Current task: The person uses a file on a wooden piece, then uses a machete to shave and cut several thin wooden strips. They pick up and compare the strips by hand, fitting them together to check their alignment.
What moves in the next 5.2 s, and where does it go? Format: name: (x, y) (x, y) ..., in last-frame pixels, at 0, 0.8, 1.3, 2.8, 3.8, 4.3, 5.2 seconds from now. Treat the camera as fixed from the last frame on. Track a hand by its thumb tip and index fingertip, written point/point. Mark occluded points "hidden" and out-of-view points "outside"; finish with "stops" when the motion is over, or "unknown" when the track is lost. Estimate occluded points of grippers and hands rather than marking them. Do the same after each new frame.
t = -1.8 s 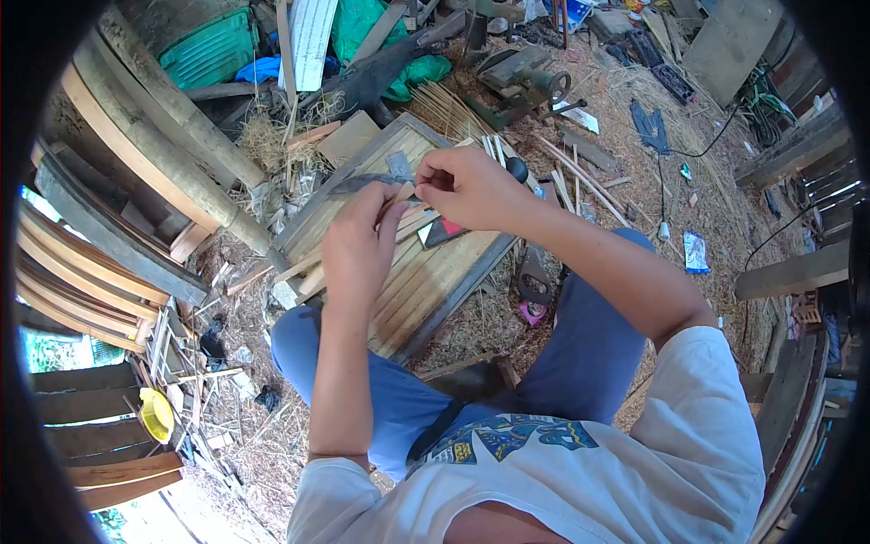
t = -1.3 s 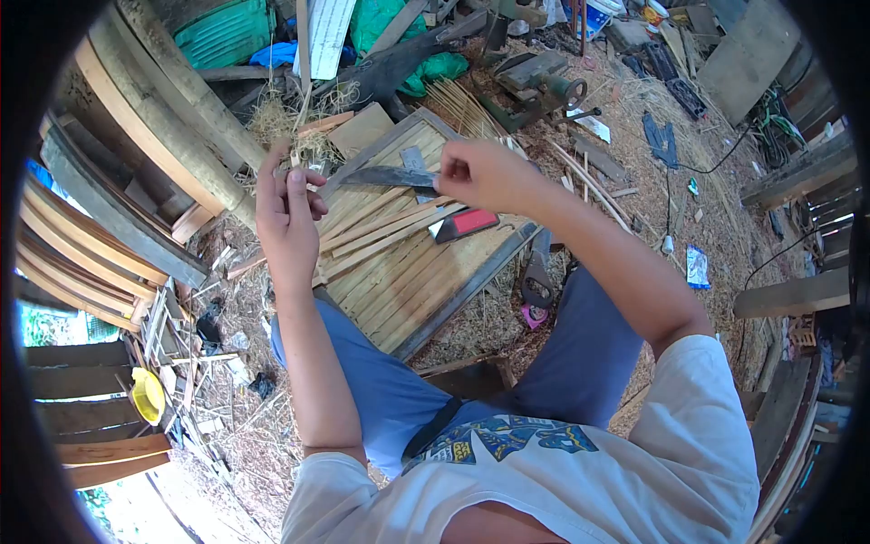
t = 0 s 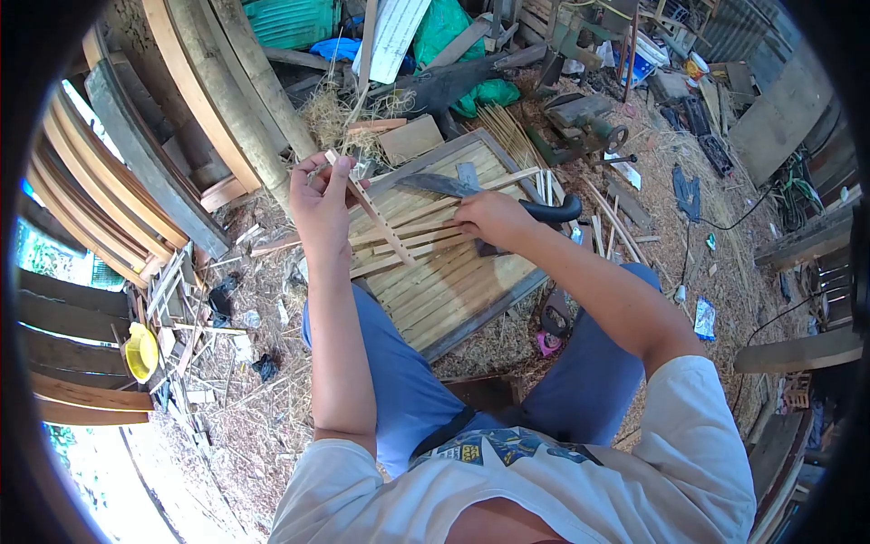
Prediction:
short drilled wooden strip: (372, 211) (371, 210) (376, 196) (411, 190) (405, 194) (401, 200) (444, 215)
short drilled wooden strip: (419, 241) (415, 242) (428, 151) (414, 178) (410, 188) (443, 152) (473, 213)
left hand: (341, 159)/(330, 158) (341, 162)/(335, 147) (329, 162)/(330, 145) (379, 160)/(366, 134) (370, 161)/(360, 137) (354, 159)/(346, 141) (438, 189)/(430, 156)
right hand: (466, 229)/(465, 227) (460, 232)/(460, 228) (463, 195)/(456, 179) (454, 220)/(452, 202) (447, 237)/(435, 212) (507, 152)/(502, 136) (466, 189)/(466, 180)

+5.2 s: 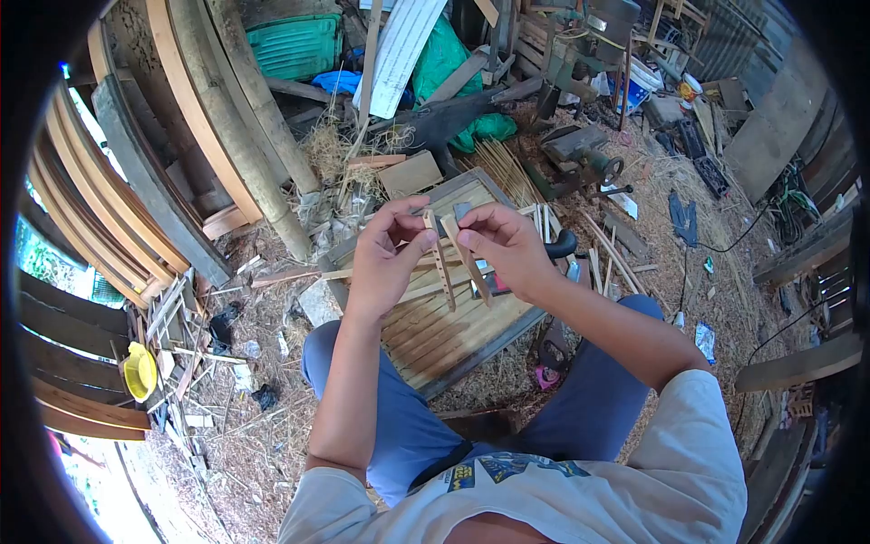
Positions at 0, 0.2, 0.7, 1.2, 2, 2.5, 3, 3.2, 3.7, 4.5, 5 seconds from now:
short drilled wooden strip: (440, 262) (447, 264) (450, 265) (455, 271) (419, 247) (395, 230) (437, 258) (449, 278) (463, 301) (489, 320) (487, 325)
short drilled wooden strip: (468, 261) (460, 237) (455, 255) (462, 267) (424, 243) (400, 222) (444, 254) (485, 290) (540, 273) (565, 265) (572, 258)
left hand: (434, 237)/(426, 204) (436, 239)/(429, 206) (436, 236)/(431, 206) (441, 239)/(434, 211) (374, 210)/(362, 191) (333, 208)/(320, 194) (408, 219)/(398, 198) (448, 252)/(445, 224) (466, 280)/(460, 263) (490, 308)/(476, 294) (490, 313)/(476, 300)
right hand: (462, 236)/(461, 227) (460, 240)/(462, 229) (458, 248)/(456, 233) (457, 249)/(457, 235) (470, 240)/(458, 233) (478, 268)/(468, 240) (467, 287)/(461, 270) (484, 303)/(483, 287) (534, 302)/(538, 288) (561, 283)/(566, 274) (561, 283)/(570, 274)

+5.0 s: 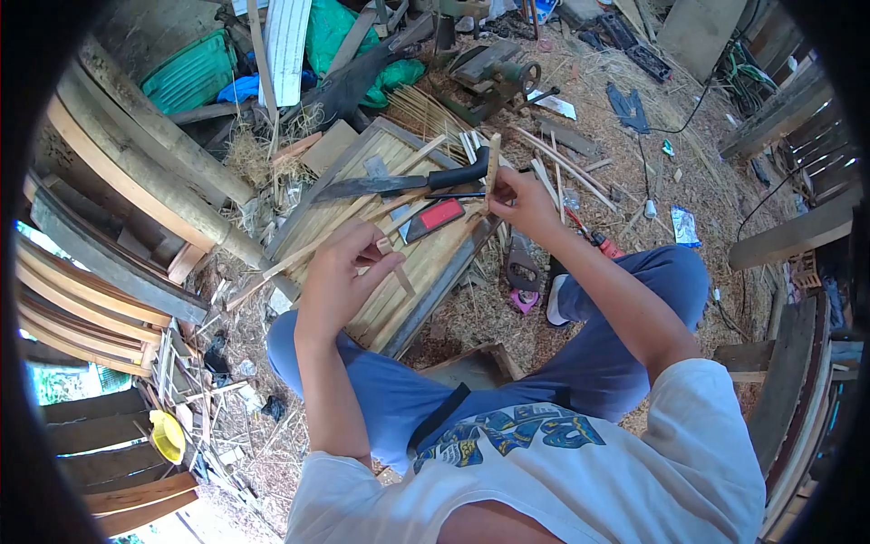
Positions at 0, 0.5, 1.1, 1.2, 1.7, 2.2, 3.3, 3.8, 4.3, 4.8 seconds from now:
short drilled wooden strip: (398, 269) (393, 282) (392, 293) stops
left hand: (397, 256)/(378, 248) (393, 277)/(386, 268) (393, 289)/(385, 284) stops

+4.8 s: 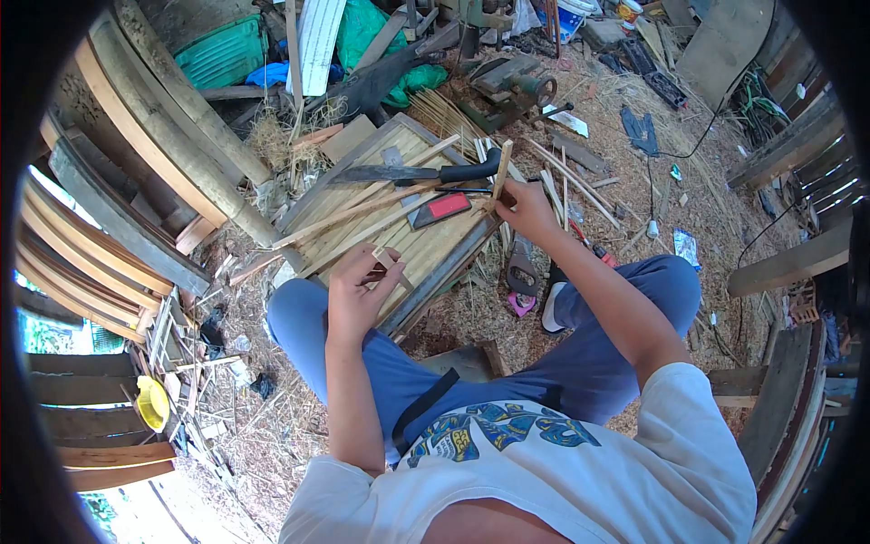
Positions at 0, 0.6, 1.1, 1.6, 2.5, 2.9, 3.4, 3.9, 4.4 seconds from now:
short drilled wooden strip: (391, 268) (391, 268) (395, 268) (395, 271) (395, 271) (395, 274) (392, 270) (372, 258) (367, 256)
short drilled wooden strip: (500, 177) (502, 176) (501, 173) (501, 177) (508, 179) (506, 179) (506, 181) (467, 167) (451, 177)
left hand: (398, 266)/(395, 258) (401, 270)/(395, 260) (404, 272)/(397, 263) (404, 273)/(398, 264) (403, 277)/(399, 269) (402, 276)/(399, 268) (401, 274)/(395, 263) (366, 248)/(345, 232) (361, 249)/(351, 233)
right hand: (495, 205)/(499, 195) (493, 205)/(498, 196) (490, 204)/(497, 196) (491, 203)/(497, 195) (489, 202)/(498, 195) (489, 203)/(500, 198) (490, 204)/(499, 197) (477, 218)/(484, 207) (475, 224)/(470, 207)

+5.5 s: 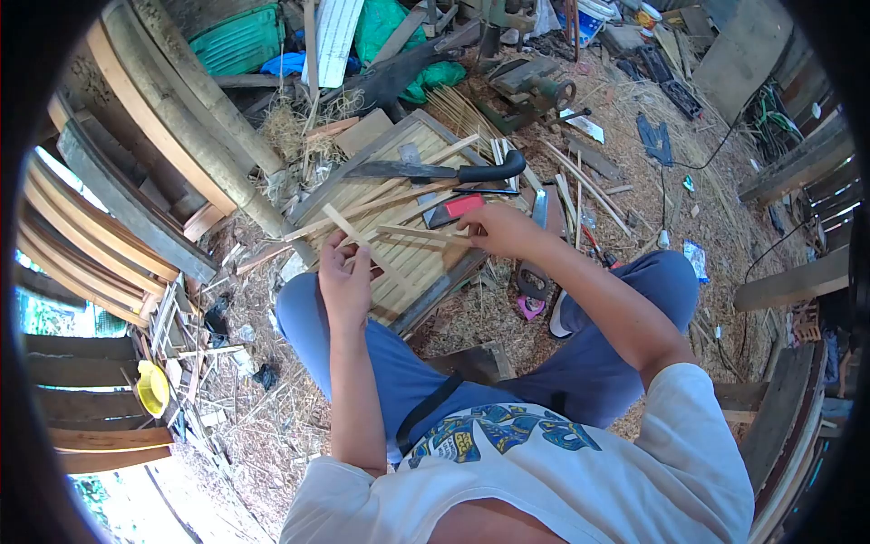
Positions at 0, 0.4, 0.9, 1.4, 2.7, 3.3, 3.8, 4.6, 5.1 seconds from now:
short drilled wooden strip: (367, 248) (398, 284) (412, 267) stops
machete with black handle: (442, 171) (416, 176) (435, 164) (498, 121) (392, 168) stops
long pale wooden strip: (400, 181) (400, 181) (400, 181) (387, 191) (236, 177) (222, 145) (243, 195) (283, 153) (296, 107)
long reddish drilled wooden strip: (371, 205) (371, 205) (371, 205) (389, 193) (240, 179) (260, 147) (277, 150) (298, 140) (315, 81)
long pale drilled wooden strip: (389, 224) (389, 224) (389, 224) (389, 224) (388, 220) (369, 91) (390, 87) (415, 80) (417, 86)
left hand: (366, 248)/(348, 230) (390, 279)/(356, 249) (373, 213)/(362, 201) (376, 207)/(367, 198) (253, 179)/(276, 163) (293, 169)/(287, 164) (305, 170)/(299, 151) (297, 118)/(301, 105) (324, 91)/(337, 83)
right hand: (470, 243)/(463, 231) (464, 187)/(459, 165) (489, 179)/(486, 160) (519, 140)/(530, 131) (413, 211)/(404, 205) (400, 146)/(402, 134) (407, 151)/(406, 140) (432, 142)/(434, 132) (395, 174)/(406, 156)

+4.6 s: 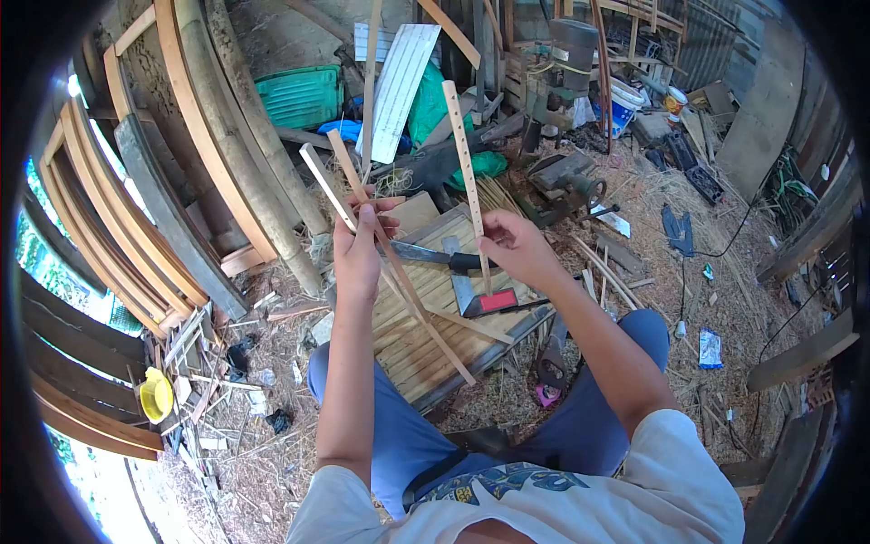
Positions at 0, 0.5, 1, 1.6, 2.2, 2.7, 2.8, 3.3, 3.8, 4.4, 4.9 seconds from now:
long pale wooden strip: (364, 242) (384, 215) (369, 226) (377, 215) (382, 236) (389, 244) stops
long reddish drilled wooden strip: (381, 237) (399, 194) (445, 155) (466, 148) (463, 141) (473, 139) stops
long pale drilled wooden strip: (469, 184) (470, 189) (474, 155) (516, 156) (523, 147) (538, 146) (540, 147) (548, 170) (549, 167) (543, 185) (547, 185)
left hand: (367, 205)/(371, 192) (398, 190)/(408, 184) (358, 166)/(368, 160) (351, 146)/(363, 138) (354, 154)/(360, 147) (366, 158)/(372, 148) (367, 159)/(371, 149) (366, 157)/(374, 144) (368, 157)/(376, 147) (353, 158)/(362, 147) (362, 160)/(373, 147)
right hand: (478, 243)/(481, 233) (444, 268)/(455, 253) (494, 218)/(498, 210) (560, 155)/(560, 149) (579, 145)/(572, 133) (607, 142)/(596, 126) (607, 143)/(598, 126) (606, 159)/(591, 141) (607, 156)/(590, 138) (592, 165)/(578, 149) (597, 162)/(582, 145)

